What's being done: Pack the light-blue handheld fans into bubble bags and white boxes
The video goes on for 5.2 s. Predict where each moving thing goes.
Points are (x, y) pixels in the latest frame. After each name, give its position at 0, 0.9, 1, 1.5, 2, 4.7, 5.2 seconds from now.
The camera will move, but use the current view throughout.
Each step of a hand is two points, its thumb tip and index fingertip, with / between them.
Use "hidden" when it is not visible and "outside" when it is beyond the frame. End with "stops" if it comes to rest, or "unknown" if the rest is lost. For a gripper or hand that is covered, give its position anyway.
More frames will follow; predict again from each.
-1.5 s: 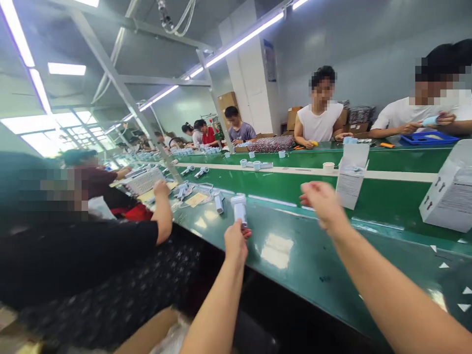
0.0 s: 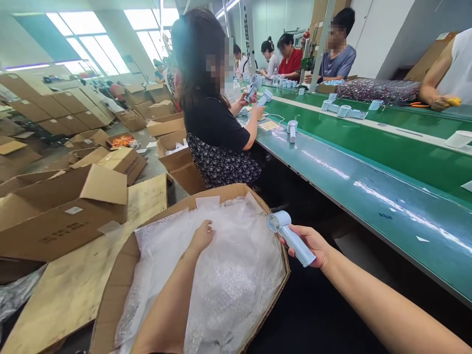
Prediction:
light-blue handheld fan: (292, 239) (273, 272) (278, 273) (287, 264) (288, 264) hidden outside
clear bubble bag: (225, 258) (246, 293) (250, 288) (273, 233) (269, 238) hidden hidden
left hand: (221, 227)/(219, 226) (252, 258)/(252, 262) (249, 253)/(249, 256) (255, 262)/(253, 250) (262, 247)/(260, 250) unknown
right hand: (289, 229)/(282, 231) (270, 270)/(260, 264) (271, 268)/(265, 263) (279, 252)/(280, 249) (283, 250)/(281, 248) outside (449, 164)/(435, 174)

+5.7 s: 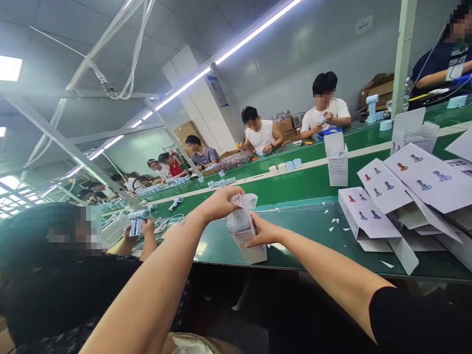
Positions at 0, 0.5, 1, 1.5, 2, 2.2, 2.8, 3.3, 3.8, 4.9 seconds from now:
light-blue handheld fan: hidden hidden hidden (191, 225) (203, 248) (223, 292) outside outside outside outside
clear bubble bag: (241, 213) (237, 219) (240, 192) (262, 169) (257, 178) hidden hidden hidden hidden hidden
white printed fan box: (250, 239) (248, 236) (251, 198) (280, 175) (333, 160) stops
left hand: (241, 206)/(243, 204) (234, 223)/(238, 217) (200, 215)/(204, 218) (202, 226)/(201, 228) (196, 265)/(200, 264) (220, 342)/(227, 332) outside outside outside outside
right hand: (250, 247)/(247, 215) (251, 248)/(243, 215) (253, 210)/(253, 191) (278, 181)/(280, 170) unknown

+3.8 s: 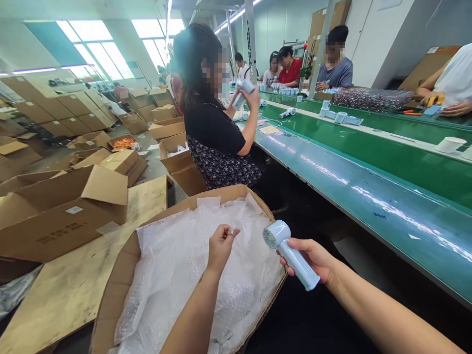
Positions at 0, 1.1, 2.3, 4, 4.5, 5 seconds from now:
light-blue handheld fan: (291, 255) (286, 270) (280, 248) outside outside outside
clear bubble bag: (240, 256) (257, 277) (267, 261) outside outside outside
left hand: (235, 230)/(231, 232) (254, 248)/(251, 252) (261, 243)/(263, 239) outside/(464, 26) outside outside
right hand: (287, 243)/(280, 245) (278, 267)/(270, 258) (276, 235)/(275, 234) outside (465, 177)/(444, 161) (419, 201)/(417, 170)

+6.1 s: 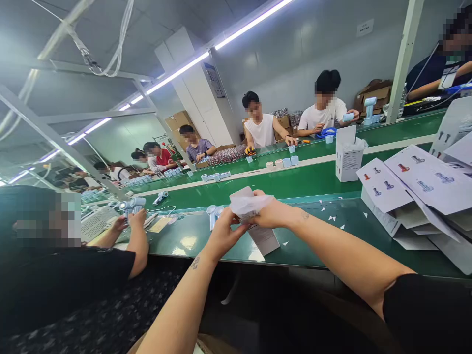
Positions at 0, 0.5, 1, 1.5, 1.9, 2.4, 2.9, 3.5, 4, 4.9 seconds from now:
light-blue handheld fan: (220, 213) (220, 213) (220, 213) (220, 216) (221, 218) (224, 256) (218, 349) outside outside outside
clear bubble bag: (249, 206) (257, 214) (245, 204) (253, 195) (270, 164) hidden hidden hidden hidden hidden
white printed fan box: (262, 232) (259, 228) (249, 217) (254, 208) (272, 173) (263, 209) stops
left hand: (249, 225)/(243, 217) (248, 212)/(247, 216) (240, 204)/(248, 204) (228, 196)/(230, 196) (227, 226)/(222, 230) (228, 274)/(227, 272) outside outside outside outside

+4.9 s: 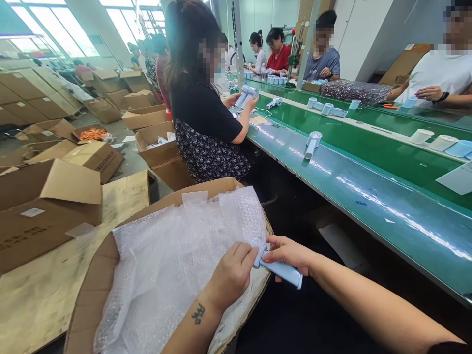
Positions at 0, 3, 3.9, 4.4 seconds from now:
light-blue handheld fan: (277, 265) outside outside hidden
clear bubble bag: (243, 221) outside outside (460, 165)
white printed fan box: hidden (422, 180) (434, 181) (450, 184)
left hand: (248, 257)/(260, 250) outside outside outside/(459, 165)
right hand: (263, 260)/(261, 244) (446, 172)/(435, 155) (427, 189)/(451, 163) (418, 181)/(460, 163)

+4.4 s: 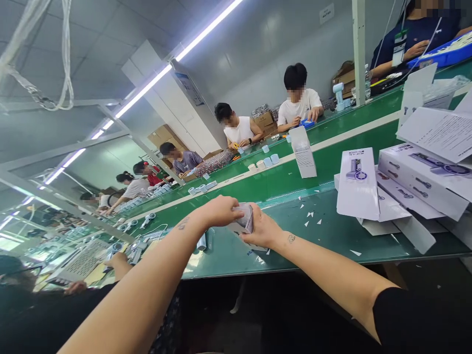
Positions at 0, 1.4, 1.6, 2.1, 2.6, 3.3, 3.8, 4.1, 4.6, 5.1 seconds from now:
light-blue handheld fan: (201, 242) (210, 280) outside outside outside outside outside outside outside outside
white printed fan box: (251, 227) hidden hidden hidden hidden hidden hidden hidden (231, 225) (231, 225)
left hand: (246, 218)/(241, 218) (195, 322)/(214, 309) outside outside outside outside outside outside outside outside
right hand: (242, 237)/(249, 205) (194, 290)/(196, 294) outside outside outside outside outside outside outside outside

